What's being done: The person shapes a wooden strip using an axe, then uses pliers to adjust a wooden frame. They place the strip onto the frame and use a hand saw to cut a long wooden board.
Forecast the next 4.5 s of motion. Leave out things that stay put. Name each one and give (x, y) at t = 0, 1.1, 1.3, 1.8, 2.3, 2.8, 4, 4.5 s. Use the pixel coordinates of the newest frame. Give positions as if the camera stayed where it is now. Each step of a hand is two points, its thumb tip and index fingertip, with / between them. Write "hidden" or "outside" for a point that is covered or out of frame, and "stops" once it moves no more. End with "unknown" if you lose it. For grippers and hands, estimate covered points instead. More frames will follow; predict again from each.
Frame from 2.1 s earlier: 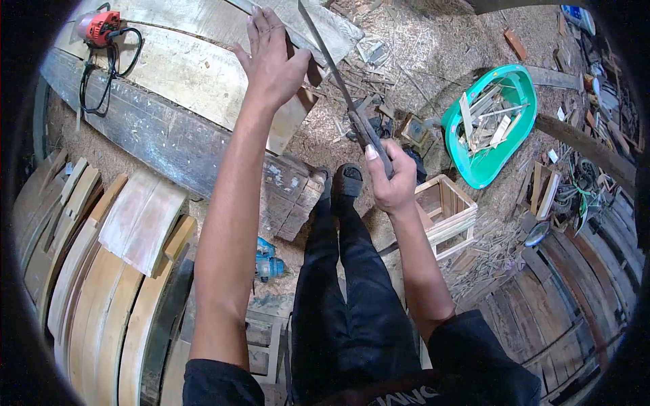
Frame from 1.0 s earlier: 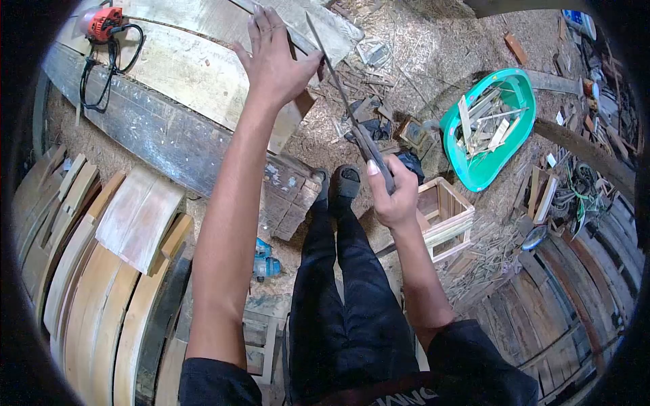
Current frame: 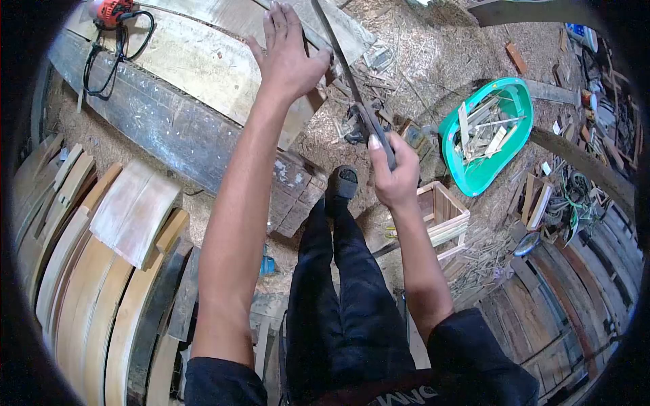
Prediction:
hand saw: (357, 98) (535, 244) (553, 282) (493, 305) (454, 290) (443, 286) (440, 285) (438, 283)
thin wooden strip: hidden (494, 179) (498, 287) (447, 318) (443, 251) (446, 249) (445, 245) (446, 244)
right hand: (371, 141)/(376, 153) (490, 266)/(488, 265) (520, 296)/(521, 290) (474, 308)/(472, 309) (444, 292)/(442, 293) (432, 291)/(431, 292) (430, 290)/(429, 290) (427, 289)/(425, 290)

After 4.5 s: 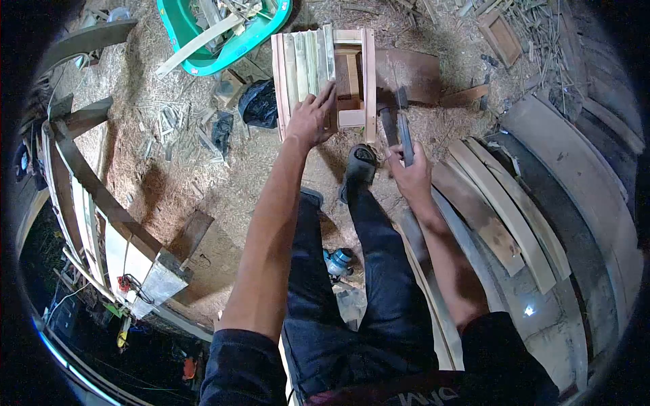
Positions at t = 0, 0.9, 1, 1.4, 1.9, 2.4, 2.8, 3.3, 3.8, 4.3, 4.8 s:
hand saw: (403, 118) (400, 95) (401, 98) (382, 85) (344, 31) (338, 21) (342, 18) (331, 23) (166, 133) (122, 270) (115, 255)
thin wooden strip: (331, 77) (331, 79) (331, 78) (331, 79) (330, 78) (329, 81) (330, 87) (327, 88) (203, 187) (125, 297) (114, 252)
left hand: (327, 131)/(333, 86) (330, 133)/(335, 90) (330, 133)/(336, 90) (330, 133)/(334, 92) (328, 132)/(334, 93) (330, 130)/(335, 96) (324, 139)/(327, 107) (318, 124)/(317, 112) (172, 157)/(185, 139) (126, 298)/(120, 293) (115, 251)/(108, 250)
right hand: (388, 152)/(399, 150) (384, 118)/(395, 117) (384, 120)/(396, 118) (368, 111)/(380, 108) (340, 68)/(350, 62) (328, 59)/(341, 47) (333, 54)/(346, 43) (330, 62)/(343, 52) (187, 179)/(201, 163) (146, 297)/(157, 292) (127, 270)/(135, 267)

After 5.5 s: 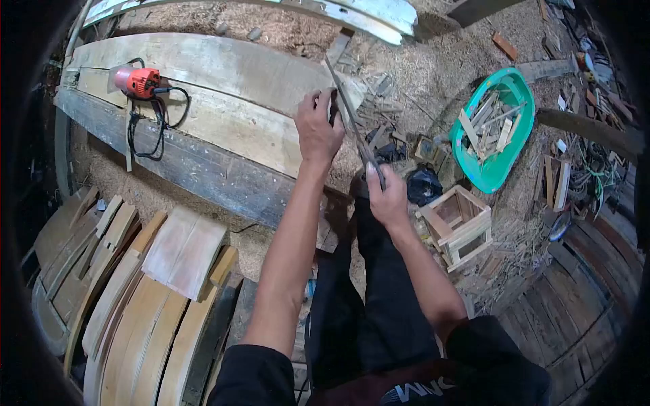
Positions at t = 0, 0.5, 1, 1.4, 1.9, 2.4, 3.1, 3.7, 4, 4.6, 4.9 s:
hand saw: (355, 130) (356, 137) (357, 129) (350, 129) (348, 121) (354, 129) (354, 131) (356, 111) (359, 108) (350, 123) (345, 112)
thin wooden strip: (333, 105) (331, 107) (329, 109) (332, 108) (332, 108) (329, 112) (328, 112) (337, 116) (342, 115) (326, 105) (325, 105)
left hand: (336, 110)/(330, 89) (334, 108)/(328, 90) (333, 108)/(327, 92) (333, 111)/(330, 91) (336, 111)/(332, 90) (335, 109)/(327, 97) (331, 105)/(325, 100) (342, 113)/(336, 107) (347, 115)/(342, 106) (314, 82)/(277, 74) (315, 82)/(279, 74)
right hand: (371, 167)/(373, 177) (370, 181)/(374, 194) (367, 170)/(371, 185) (361, 167)/(366, 183) (358, 160)/(362, 173) (364, 173)/(367, 186) (363, 163)/(365, 173) (365, 144)/(369, 161) (369, 144)/(369, 162) (361, 158)/(365, 170) (355, 149)/(361, 164)

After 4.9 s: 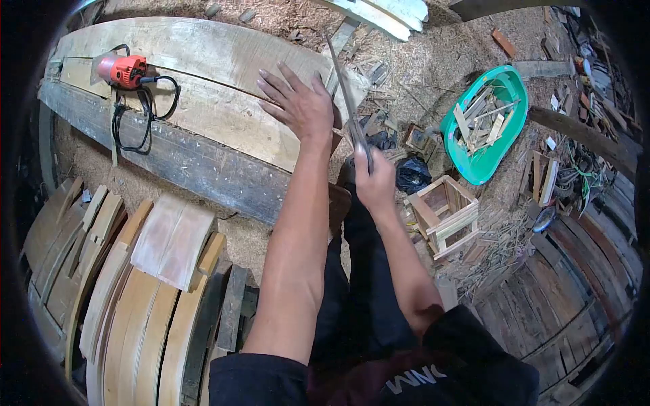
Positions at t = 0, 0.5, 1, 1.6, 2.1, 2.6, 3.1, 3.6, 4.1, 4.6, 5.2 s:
hand saw: (349, 110) (351, 99) (351, 112) (342, 83) (352, 113) (344, 87) (353, 113) (340, 78) (351, 107) (345, 89) (368, 103)
thin wooden strip: (327, 99) (331, 90) (326, 81) hidden hidden (325, 87) (324, 87) (323, 87) (323, 89) (324, 88) (331, 118)
left hand: (318, 75)/(278, 64) (312, 60)/(276, 49) (302, 57)/(273, 45) unknown
right hand: (359, 149)/(362, 163) (361, 138)/(365, 149) (366, 150)/(369, 159) (353, 116)/(357, 127) (362, 152)/(362, 160) (355, 126)/(358, 134) (363, 152)/(365, 158) (352, 118)/(355, 128) (361, 148)/(363, 160) (359, 129)/(363, 140) (379, 142)/(380, 158)

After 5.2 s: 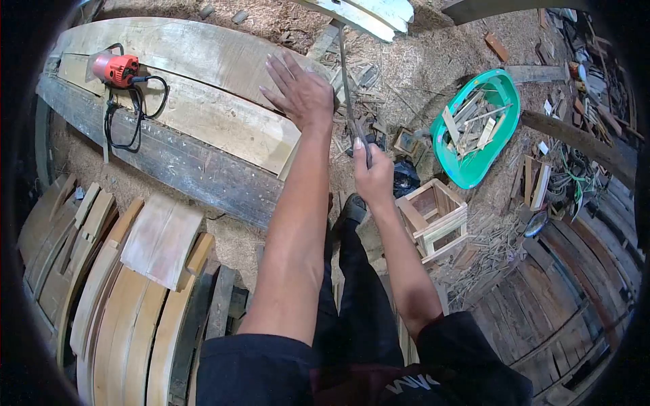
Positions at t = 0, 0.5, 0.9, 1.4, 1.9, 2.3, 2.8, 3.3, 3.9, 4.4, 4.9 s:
hand saw: (348, 104) (348, 109) (348, 126) (346, 96) (347, 123) (349, 125) (346, 95) (354, 109) (353, 103) (364, 134) (374, 149)
right hand: (359, 142)/(360, 158) (349, 144)/(352, 156) (348, 153)/(349, 164) (347, 140)/(348, 152) (351, 164)/(350, 170) (354, 169)/(353, 176) (350, 132)/(353, 148) (356, 147)/(356, 159) (358, 135)/(351, 151) (360, 169)/(355, 172) (366, 190)/(364, 191)

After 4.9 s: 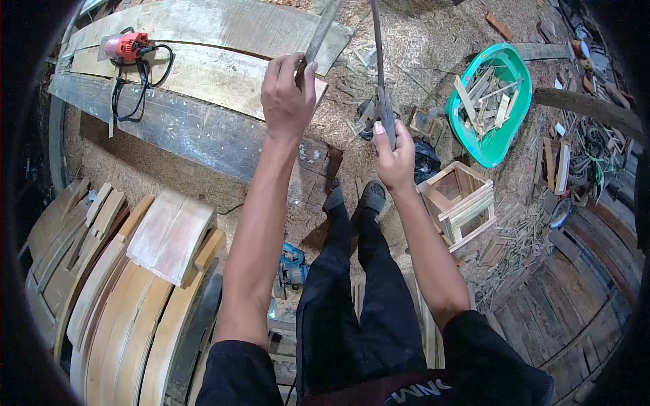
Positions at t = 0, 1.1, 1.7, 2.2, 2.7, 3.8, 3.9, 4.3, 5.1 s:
hand saw: (381, 79) (362, 55) (362, 54) (363, 54) (344, 35) (357, 91) (358, 90) (353, 81) (345, 70)
thin wooden strip: (317, 39) (326, 35) (328, 34) (315, 29) (319, 29) (325, 69) (324, 67) stops
left hand: (311, 64)/(301, 55) (314, 25)/(298, 17) (309, 18)/(274, 17) (306, 21)/(275, 18) (308, 19)/(280, 18) (330, 78)/(315, 52) stops
right hand: (378, 126)/(376, 130) (377, 99)/(380, 101) (383, 91)/(385, 94) (386, 83)/(393, 90) (368, 64)/(376, 78) (378, 134)/(377, 141) (379, 131)/(380, 140) (374, 117)/(378, 125) (366, 106)/(372, 116)

